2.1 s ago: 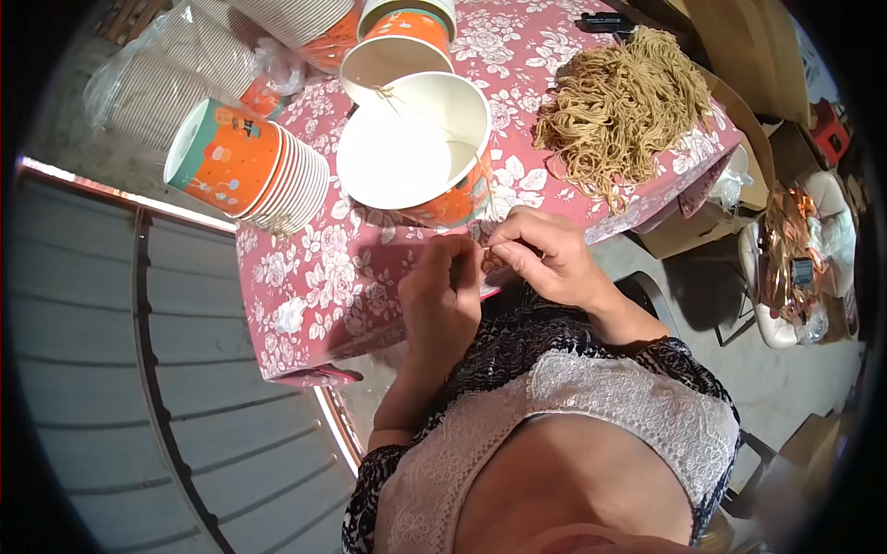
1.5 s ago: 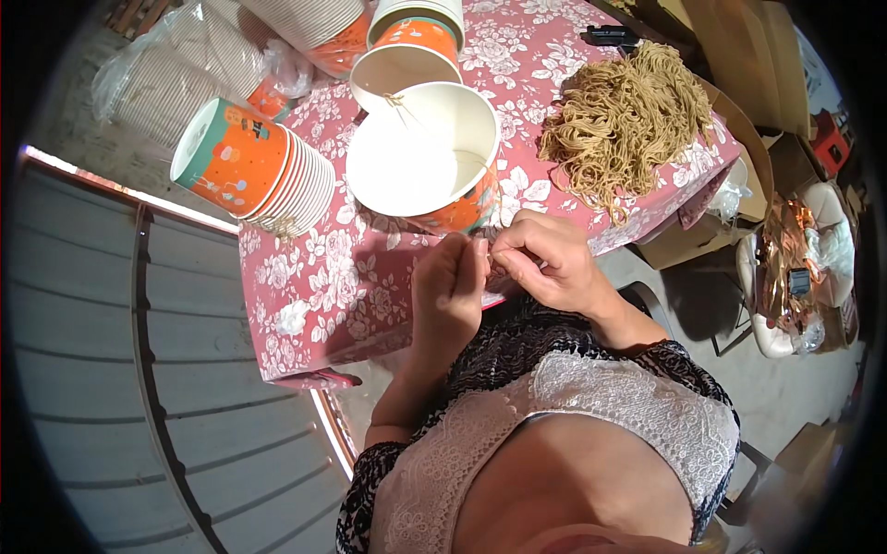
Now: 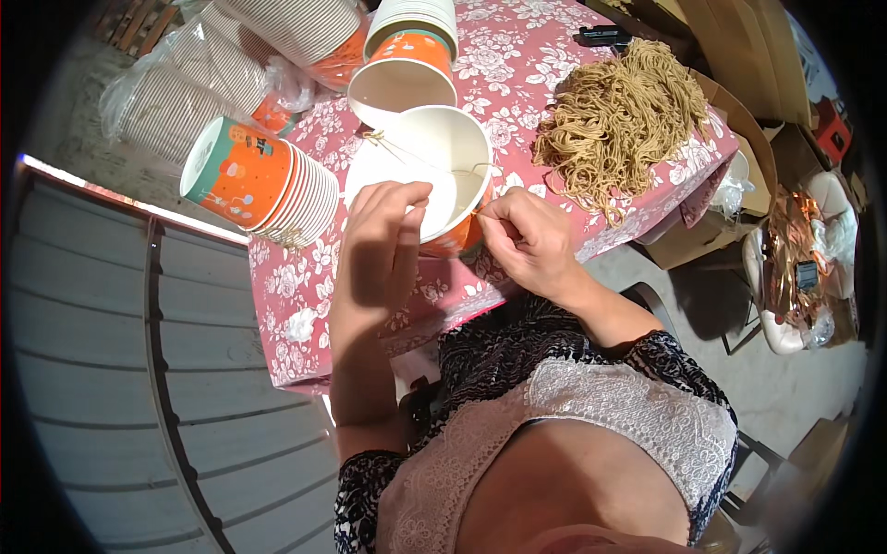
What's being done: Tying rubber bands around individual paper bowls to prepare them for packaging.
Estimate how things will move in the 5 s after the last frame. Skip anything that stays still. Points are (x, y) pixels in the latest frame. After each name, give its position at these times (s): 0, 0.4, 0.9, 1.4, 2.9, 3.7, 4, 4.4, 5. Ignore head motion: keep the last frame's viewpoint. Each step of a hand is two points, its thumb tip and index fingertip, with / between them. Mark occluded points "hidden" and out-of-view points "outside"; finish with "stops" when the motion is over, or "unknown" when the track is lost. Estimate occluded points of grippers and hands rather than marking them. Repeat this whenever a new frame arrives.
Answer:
left hand: (415, 208)/(421, 188) (455, 211)/(456, 207) (460, 208)/(455, 221) (446, 193)/(443, 204) (464, 185)/(463, 194) (471, 191)/(469, 194) (470, 187)/(468, 190) (472, 187)/(467, 189) (475, 199)/(468, 192)
right hand: (488, 220)/(494, 221) (483, 216)/(489, 213) (479, 222)/(487, 221) (497, 219)/(501, 212) (501, 192)/(493, 173) (507, 177)/(509, 164) (488, 190)/(497, 180) (490, 191)/(499, 186) (493, 212)/(497, 205)

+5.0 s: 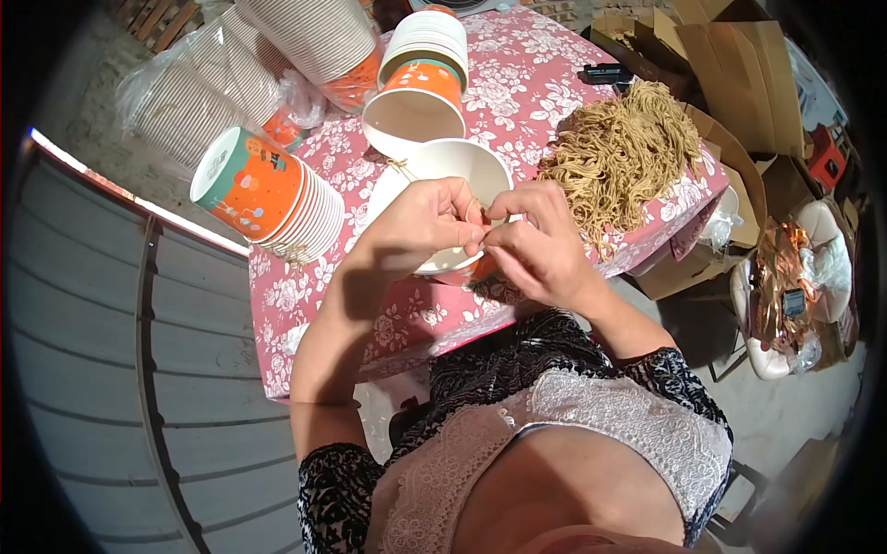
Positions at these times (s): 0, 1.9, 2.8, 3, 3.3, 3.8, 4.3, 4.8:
tan rubber band string: (486, 226) (478, 238) (479, 227) (472, 223) (472, 219) (467, 220) (471, 210) (474, 211)
left hand: (480, 231)/(474, 224) (456, 212)/(454, 220) (459, 224)/(456, 221) (460, 239)/(459, 236) (469, 250)/(470, 246) (474, 243)/(480, 222) (470, 240)/(470, 233) (470, 231)/(469, 225)

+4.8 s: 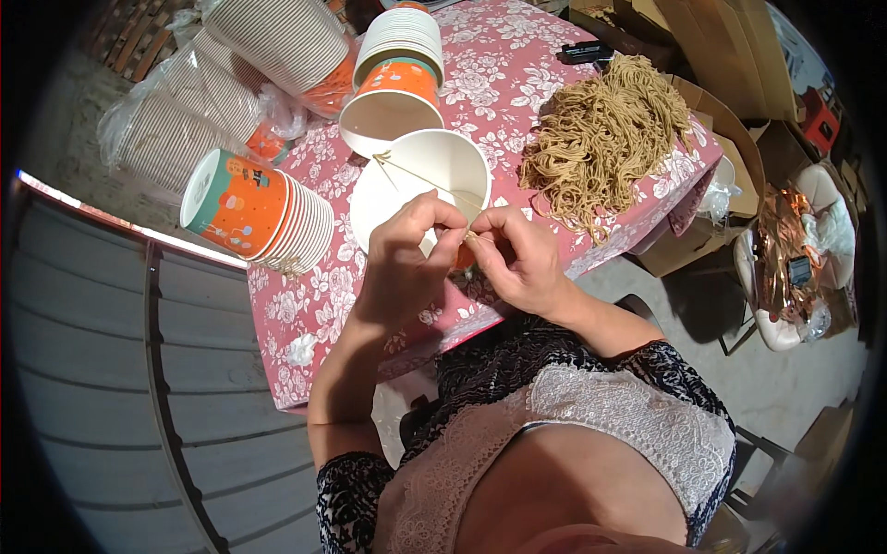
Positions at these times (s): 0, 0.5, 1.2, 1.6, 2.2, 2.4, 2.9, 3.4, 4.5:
orange Halloween paper bowl: (421, 195) (423, 196) (423, 196) (428, 195) (421, 197) (442, 188) (462, 211) (459, 244) (145, 223)
tan rubber band string: (456, 208) (458, 213) (475, 234) (485, 211) (414, 173) hidden hidden hidden hidden
left hand: (454, 228)/(452, 222) (437, 233)/(446, 217) (458, 244)/(456, 239) (443, 242)/(439, 245) (394, 269)/(390, 251) (388, 284)/(378, 269) (428, 296)/(416, 279) (351, 344)/(354, 335) (156, 285)/(159, 282)
right hand: (475, 240)/(478, 229) (476, 239)/(477, 238) (492, 237)/(489, 227) (506, 231)/(513, 227) (495, 294)/(487, 291) (536, 237)/(536, 210) (538, 207)/(514, 213) (530, 212)/(514, 231) (538, 228)/(520, 232)

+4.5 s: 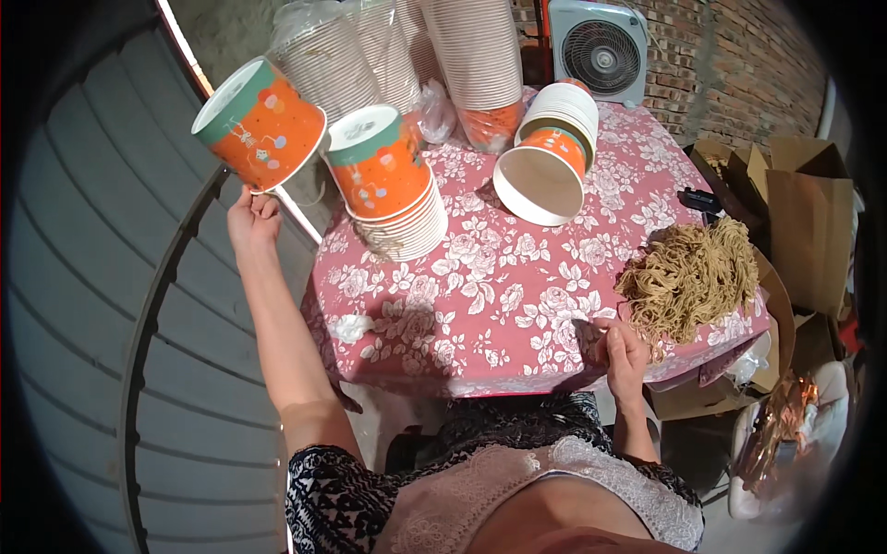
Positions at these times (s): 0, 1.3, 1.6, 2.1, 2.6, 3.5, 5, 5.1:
orange Halloween paper bowl: (261, 125) (373, 148) (383, 156) (374, 156) stops
orange Halloween paper bowl: (542, 176) (542, 176) (542, 176) (547, 178) (518, 206) (518, 247) stops
left hand: (242, 184)/(247, 183) (342, 140)/(336, 115) (375, 163)/(371, 137) (519, 161)/(522, 137) (465, 182)/(470, 182) (477, 324)/(486, 314) (511, 360)/(521, 368) (512, 362)/(522, 368)
right hand: (614, 328)/(597, 324) (595, 338)/(589, 331) (594, 338)/(589, 331) (585, 341)/(580, 333) (574, 369)/(572, 368) (674, 322)/(681, 321) (705, 177)/(705, 181) (711, 162)/(706, 167)

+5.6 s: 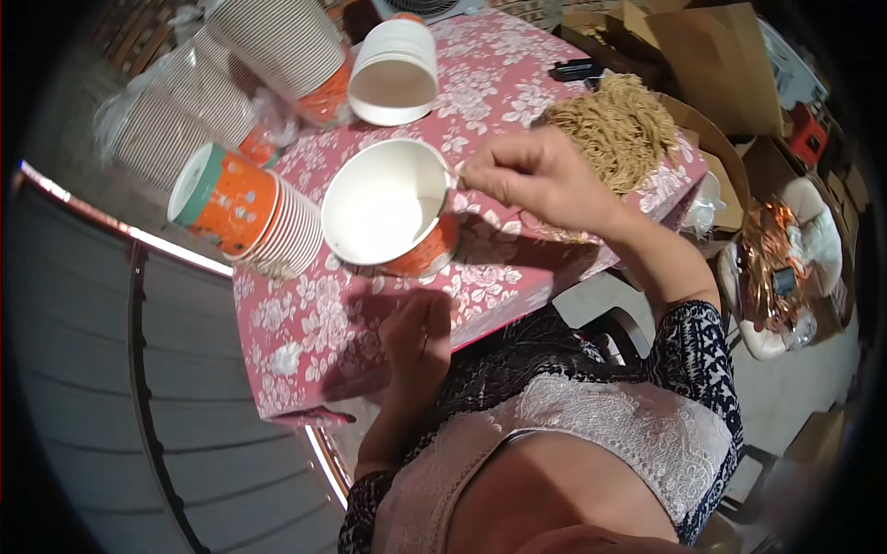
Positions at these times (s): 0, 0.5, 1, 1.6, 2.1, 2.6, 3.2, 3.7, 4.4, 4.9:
orange Halloween paper bowl: (389, 206) (389, 206) (389, 206) (389, 206) (393, 205) (408, 206) (411, 203) (415, 209) stops
tan rubber band string: (455, 187) (458, 274) (453, 307) (491, 278) (491, 241) (471, 224) (470, 227) (468, 225) (472, 235) (473, 225)
left hand: (443, 300)/(447, 305) (448, 280)/(447, 294) (444, 311)/(446, 314) (288, 253)/(298, 205) (377, 224)/(371, 220) (423, 236)/(417, 234) (443, 246)/(430, 243) (438, 231)/(433, 210) (446, 218)/(438, 231) (461, 205)/(461, 225)
right hand: (469, 180)/(469, 189) (470, 299)/(477, 293) (467, 303)/(474, 303) (500, 278)/(501, 281) (502, 246)/(507, 243) (482, 229)/(492, 227) (481, 234)/(491, 232) (478, 233)/(485, 232) (498, 250)/(506, 250) (489, 231)/(491, 230)

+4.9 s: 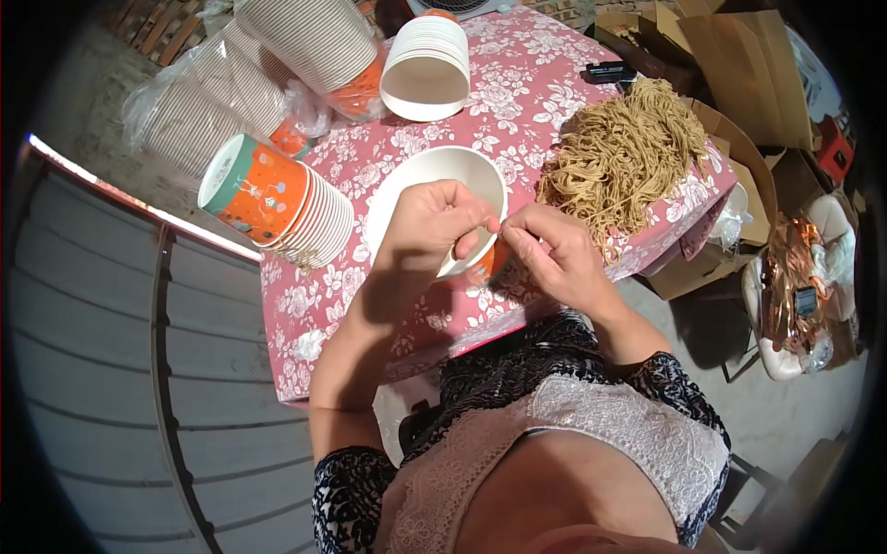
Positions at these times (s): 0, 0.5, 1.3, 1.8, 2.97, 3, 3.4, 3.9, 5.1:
tan rubber band string: (496, 227) (473, 217) (509, 193) (498, 206) (488, 203) (487, 202) (489, 219) stops
left hand: (484, 207)/(484, 226) (499, 224)/(500, 230) (506, 217)/(502, 220) (489, 214)/(487, 215) (479, 219)/(476, 215) (479, 219)/(476, 215) (473, 213)/(471, 220) (470, 212)/(468, 218) (478, 222)/(478, 218)
right hand: (512, 233)/(514, 233) (484, 203)/(485, 197) (517, 214)/(520, 206) (508, 227)/(509, 222) (498, 217)/(494, 210) (497, 219)/(498, 214) (505, 225)/(513, 217) (512, 236)/(510, 229) (496, 228)/(497, 222)

